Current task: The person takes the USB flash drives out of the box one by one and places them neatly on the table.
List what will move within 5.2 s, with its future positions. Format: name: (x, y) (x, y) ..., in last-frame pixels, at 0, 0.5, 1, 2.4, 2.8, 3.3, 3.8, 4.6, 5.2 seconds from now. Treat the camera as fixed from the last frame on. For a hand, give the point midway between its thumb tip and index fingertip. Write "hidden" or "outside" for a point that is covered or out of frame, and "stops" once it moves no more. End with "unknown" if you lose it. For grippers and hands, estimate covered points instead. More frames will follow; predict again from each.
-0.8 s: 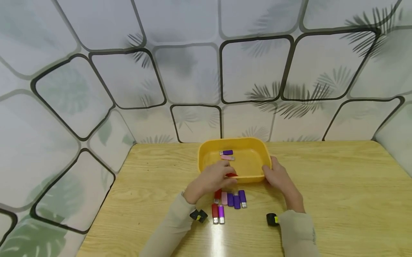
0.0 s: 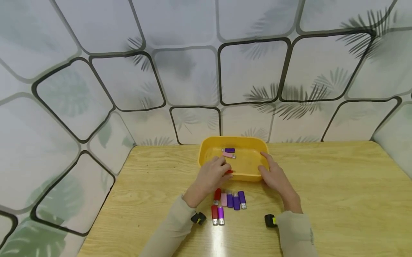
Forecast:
red USB flash drive: (229, 172) (231, 174) (229, 172) hidden hidden hidden hidden (231, 220) (233, 221)

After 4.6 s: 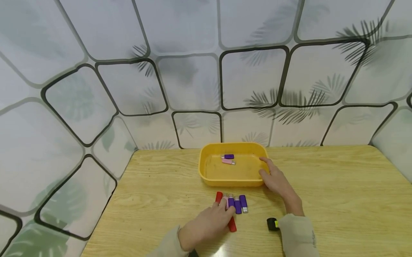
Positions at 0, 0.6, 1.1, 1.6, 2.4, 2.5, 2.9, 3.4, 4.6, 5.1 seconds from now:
pink USB flash drive: (229, 162) (229, 162) (229, 162) (229, 162) hidden hidden hidden (228, 173) hidden hidden
left hand: (231, 220) (235, 226) (234, 222) (232, 198) (237, 167) (235, 166) (230, 162) (236, 176) (242, 229) (236, 221)

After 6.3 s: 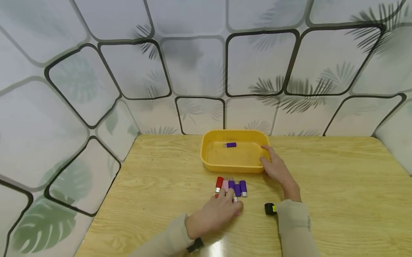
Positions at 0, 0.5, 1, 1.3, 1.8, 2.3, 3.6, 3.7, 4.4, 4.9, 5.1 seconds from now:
purple USB flash drive: (230, 145) (230, 145) (230, 145) (230, 145) (232, 144) (227, 146) hidden hidden (243, 205) stops
left hand: (239, 210) (242, 205) (223, 170) (224, 160) (229, 151) (228, 146) (245, 216) (245, 216) (243, 209) (221, 197) (217, 198)

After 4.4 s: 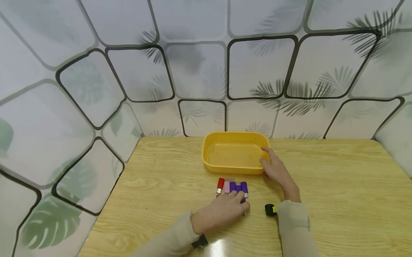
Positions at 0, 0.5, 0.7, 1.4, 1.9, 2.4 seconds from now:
left hand: (244, 210) (223, 198) (219, 199) (222, 202) (218, 205) (220, 210)

